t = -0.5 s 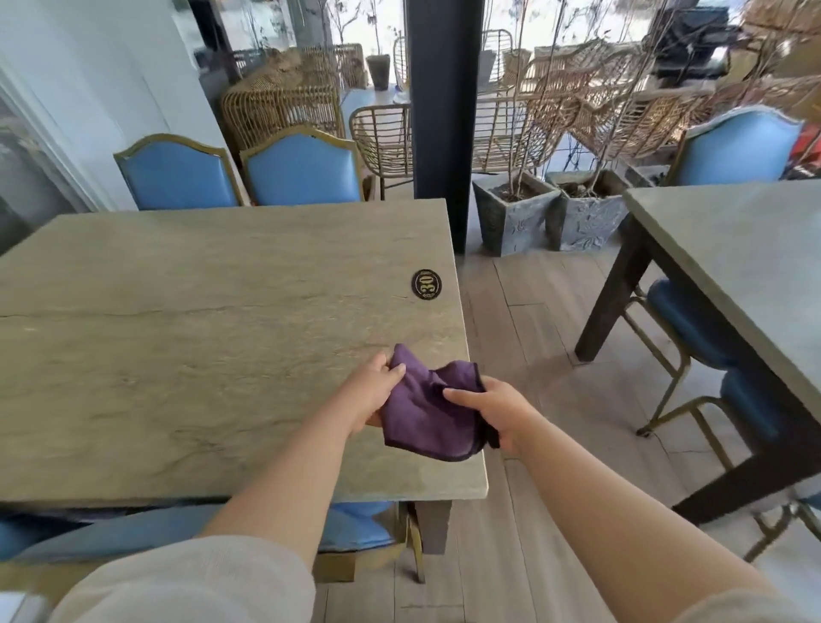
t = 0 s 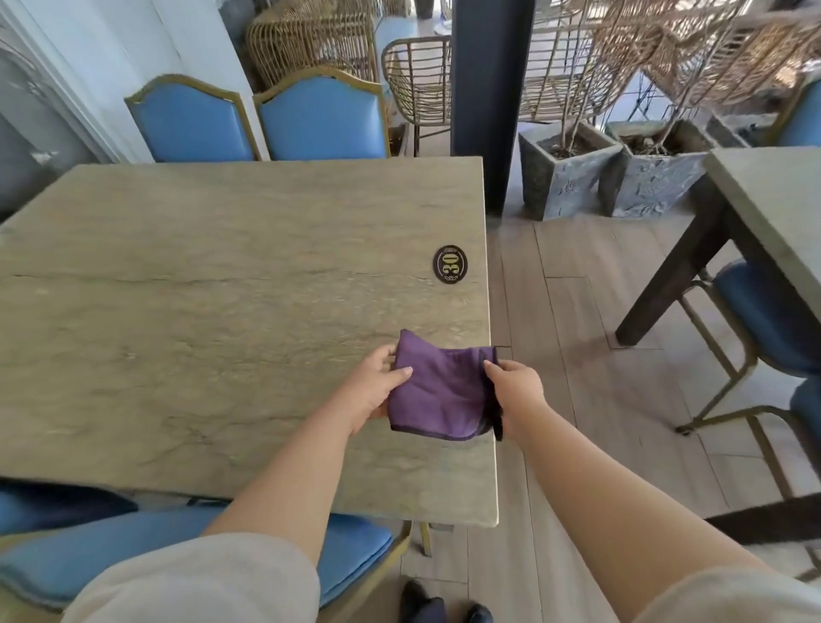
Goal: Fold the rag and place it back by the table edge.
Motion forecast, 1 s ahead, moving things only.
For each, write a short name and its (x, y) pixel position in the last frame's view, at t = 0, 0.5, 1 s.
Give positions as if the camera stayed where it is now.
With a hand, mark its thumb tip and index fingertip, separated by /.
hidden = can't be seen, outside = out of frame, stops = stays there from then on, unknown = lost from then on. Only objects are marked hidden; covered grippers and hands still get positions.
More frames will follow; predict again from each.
purple rag: (441, 389) (434, 401) (433, 405)
left hand: (410, 373)/(411, 354) (402, 401)/(395, 371) (417, 447)/(410, 405)
right hand: (481, 367)/(475, 370) (477, 376)/(490, 355) (471, 413)/(459, 391)

